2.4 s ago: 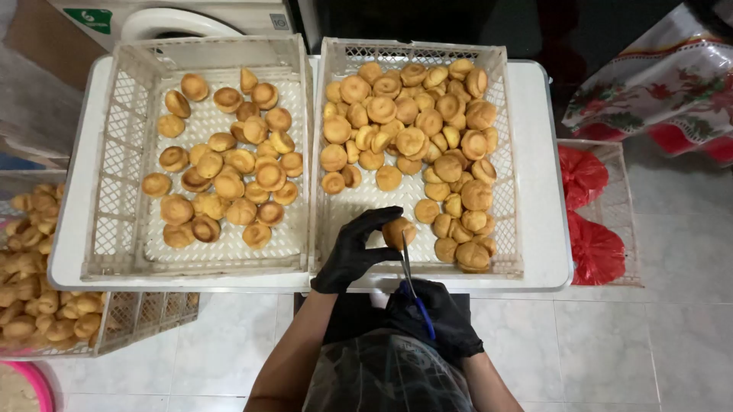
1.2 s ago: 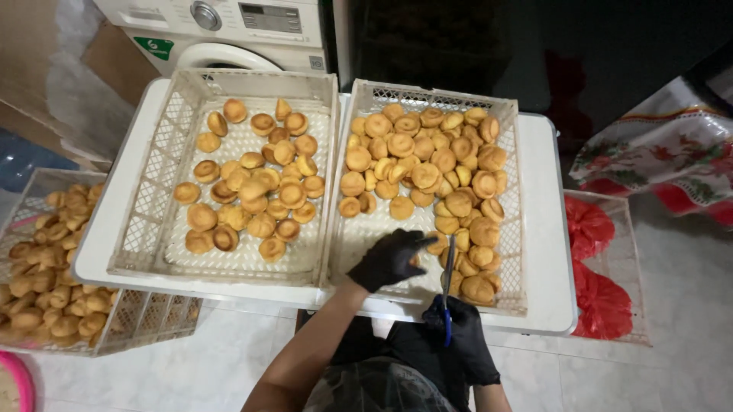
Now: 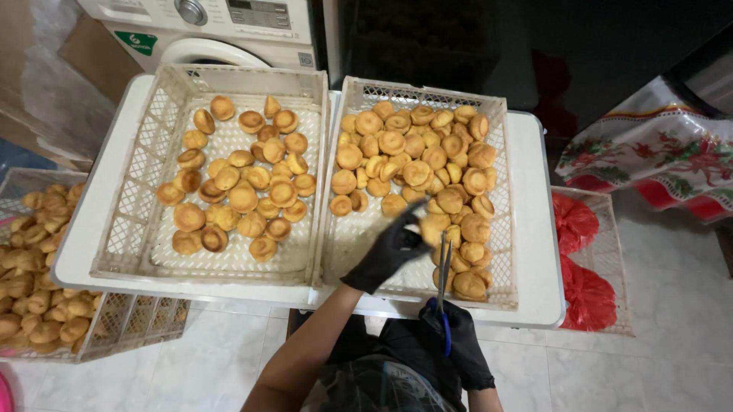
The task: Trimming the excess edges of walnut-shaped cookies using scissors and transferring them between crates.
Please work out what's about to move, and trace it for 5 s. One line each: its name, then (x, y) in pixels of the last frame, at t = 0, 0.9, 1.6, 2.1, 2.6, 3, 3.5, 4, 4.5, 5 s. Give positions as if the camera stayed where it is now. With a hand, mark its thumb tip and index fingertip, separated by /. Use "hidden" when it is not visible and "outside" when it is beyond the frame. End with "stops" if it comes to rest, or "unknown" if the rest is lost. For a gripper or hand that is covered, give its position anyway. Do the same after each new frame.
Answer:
blue-handled scissors: (441, 295) (421, 302) (413, 307) (410, 308) (408, 303) (452, 305) (475, 284) (495, 281) (502, 280) (457, 285)
golden walnut-shaped cookie: (432, 232) (389, 229) (384, 236) (386, 237) (405, 263) (314, 223) (224, 183) stops
left hand: (432, 253)/(425, 208) (397, 245)/(385, 207) (395, 258)/(382, 219) (398, 256)/(384, 218) (408, 288)/(406, 233) (433, 248)/(434, 224) (492, 247)/(511, 265) (503, 302)/(500, 306) (443, 278)/(446, 281) (418, 237)/(423, 218)
right hand: (421, 318)/(425, 315) (410, 324)/(411, 314) (404, 332)/(404, 317) (403, 331)/(403, 321) (405, 337)/(400, 322) (435, 328)/(435, 322) (454, 290)/(459, 279) (470, 282)/(473, 274) (482, 281)/(471, 284) (437, 303)/(439, 296)

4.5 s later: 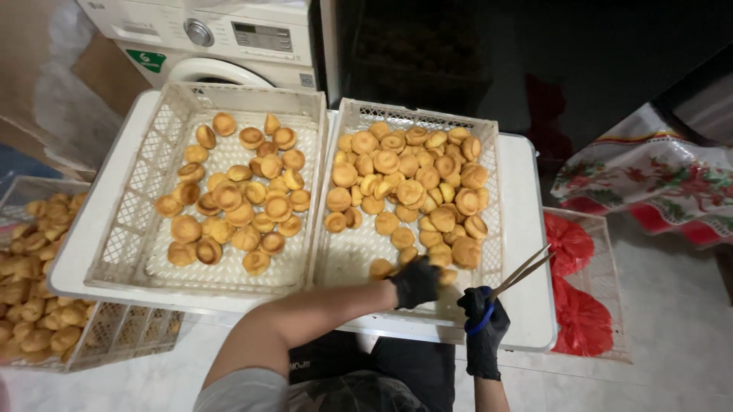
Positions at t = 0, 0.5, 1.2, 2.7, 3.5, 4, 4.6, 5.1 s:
blue-handled scissors: (496, 292) (452, 295) (412, 305) (419, 319) (414, 317) (407, 318) (419, 318) (422, 318)
golden walnut-shaped cookie: hidden (411, 243) (393, 233) (282, 193) hidden hidden hidden hidden
golden walnut-shaped cookie: hidden hidden hidden (374, 269) (388, 261) (428, 296) stops
golden walnut-shaped cookie: hidden hidden hidden (348, 278) (367, 273) (379, 270) (388, 269) (386, 257)
left hand: (439, 290)/(441, 292) (413, 246)/(419, 228) (394, 248)/(392, 215) (363, 247)/(345, 213) (391, 280)/(394, 245) (393, 282)/(397, 249) (391, 281)/(393, 256) (390, 256)/(395, 233)
right hand: (476, 292)/(466, 295) (431, 313)/(433, 306) (402, 381)/(407, 371) (404, 338)/(406, 343) (401, 340)/(404, 338) (394, 339)/(396, 331) (405, 339)/(412, 349) (407, 340)/(415, 346)

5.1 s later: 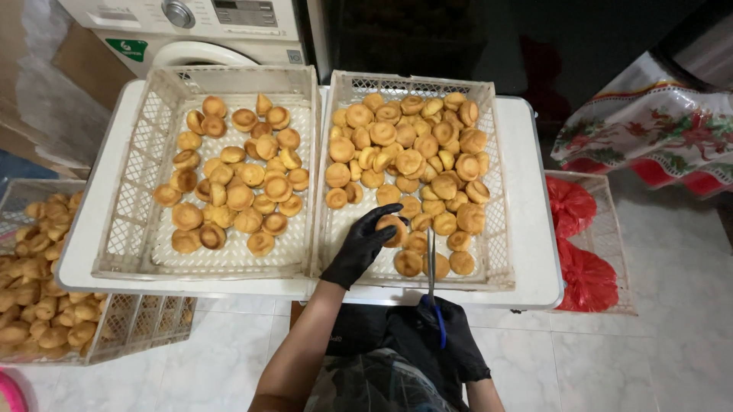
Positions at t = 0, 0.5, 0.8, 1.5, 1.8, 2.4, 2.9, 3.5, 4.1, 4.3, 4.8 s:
blue-handled scissors: (432, 288) (417, 301) (413, 300) (442, 289) (443, 290) (423, 294) (422, 294) (447, 285) (446, 290) (437, 291) (426, 295)
golden walnut-shaped cookie: (392, 230) (385, 230) (386, 238) (248, 170) (204, 138) hidden hidden hidden hidden hidden hidden
golden walnut-shaped cookie: (408, 262) (408, 262) (408, 262) (408, 262) (412, 269) (393, 222) (408, 254) hidden hidden hidden hidden
golden walnut-shaped cookie: (417, 243) (417, 243) (417, 243) (417, 243) (417, 243) (417, 243) (417, 243) (426, 239) (436, 236) (411, 217) (401, 219)
left hand: (395, 229)/(398, 206) (384, 232)/(389, 207) (390, 239)/(394, 221) (396, 230)/(392, 201) (413, 273)/(421, 267) (389, 222)/(392, 198) (408, 253)/(417, 234) (441, 252)/(451, 223) (438, 245)/(442, 225) (408, 215)/(411, 198) (399, 219)/(404, 197)
right hand: (418, 311)/(427, 316) (423, 335)/(423, 311) (418, 338)/(412, 312) (434, 311)/(436, 310) (429, 311)/(433, 313) (428, 329)/(425, 302) (423, 327)/(421, 301) (434, 309)/(437, 314) (431, 310)/(443, 319) (434, 320)/(430, 303) (424, 325)/(419, 308)

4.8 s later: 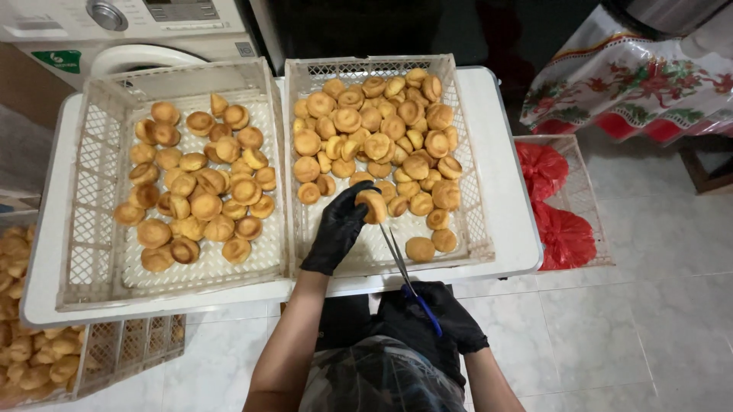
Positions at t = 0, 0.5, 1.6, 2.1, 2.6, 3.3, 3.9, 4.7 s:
blue-handled scissors: (407, 278) (413, 275) (433, 265) (410, 276) (402, 280) (399, 284) (459, 266) (442, 265)
golden walnut-shaped cookie: (419, 250) (419, 250) (410, 208) (372, 211) (363, 208) (371, 249) hidden hidden
golden walnut-shaped cookie: (371, 206) (382, 227) hidden hidden hidden hidden hidden hidden
left hand: (368, 207)/(370, 183) (363, 209)/(375, 198) (403, 214)/(409, 191) (372, 207)/(376, 188) (359, 207)/(361, 186) (375, 244)/(385, 232) (439, 245)/(455, 233) (438, 252)/(450, 220)
right hand: (407, 309)/(401, 292) (408, 304)/(409, 293) (422, 294)/(423, 294) (416, 309)/(407, 289) (410, 313)/(405, 290) (399, 314)/(399, 299) (453, 282)/(444, 293) (431, 282)/(427, 288)

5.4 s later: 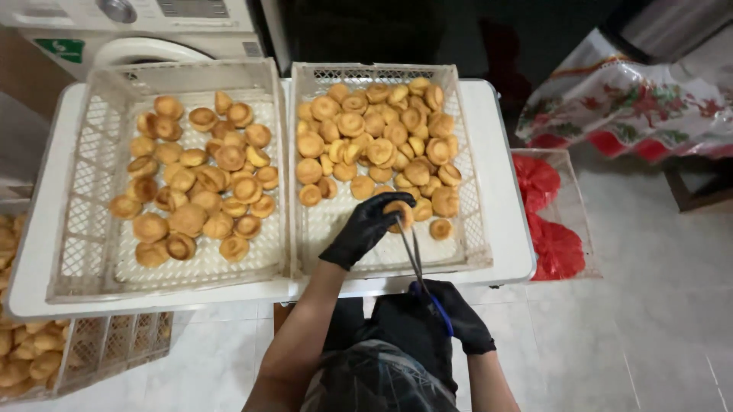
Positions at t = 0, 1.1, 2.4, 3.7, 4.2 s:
blue-handled scissors: (418, 275) (434, 263) (434, 260) (404, 272) (404, 274)
golden walnut-shaped cookie: (399, 214) (271, 163) hidden hidden hidden
golden walnut-shaped cookie: hidden (403, 211) (415, 224) (377, 203) (392, 232)
left hand: (399, 216)/(407, 197) (380, 194)/(389, 182) (418, 225)/(421, 214) (384, 220)/(367, 185) (400, 257)/(394, 206)
right hand: (420, 303)/(411, 294) (418, 290)/(419, 292) (423, 275)/(422, 277) (401, 302)/(398, 296) (401, 301)/(403, 303)

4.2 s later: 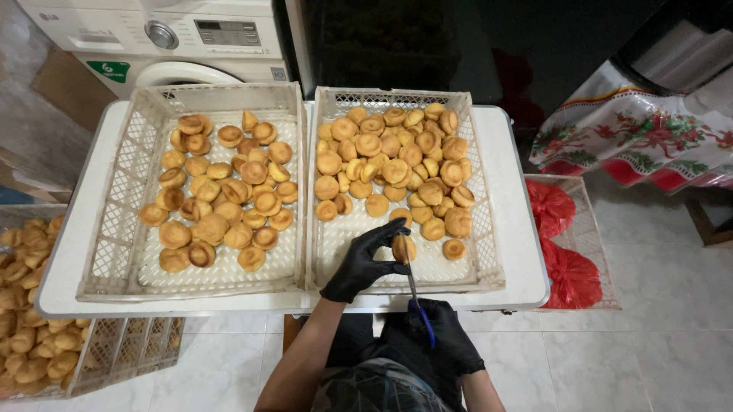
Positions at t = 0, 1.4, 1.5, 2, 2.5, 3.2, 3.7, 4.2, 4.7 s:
blue-handled scissors: (413, 292) (449, 287) (450, 289) (448, 293) (466, 287) (428, 293) (421, 288) (441, 285) (439, 281)
golden walnut-shaped cookie: (455, 248) (468, 251) (468, 252) (463, 276) (466, 221) (416, 229) (426, 247) hidden hidden
golden walnut-shaped cookie: (400, 217) (400, 217) (400, 217) (400, 217) (400, 217) (400, 217) (400, 217) (403, 227) (406, 237)
left hand: (410, 273)/(406, 224) (468, 247)/(457, 248) (465, 255)/(460, 250) (451, 281)/(469, 264) (460, 219)/(466, 207) (411, 229)/(419, 211) (424, 251)/(437, 236) (430, 234)/(438, 205) (403, 239)/(412, 222)
right hand: (410, 318)/(411, 321) (431, 314)/(436, 311) (432, 314)/(435, 309) (431, 313)/(442, 320) (450, 311)/(450, 308) (439, 335)/(423, 307) (419, 326)/(418, 304) (431, 305)/(432, 307) (428, 302)/(427, 300)

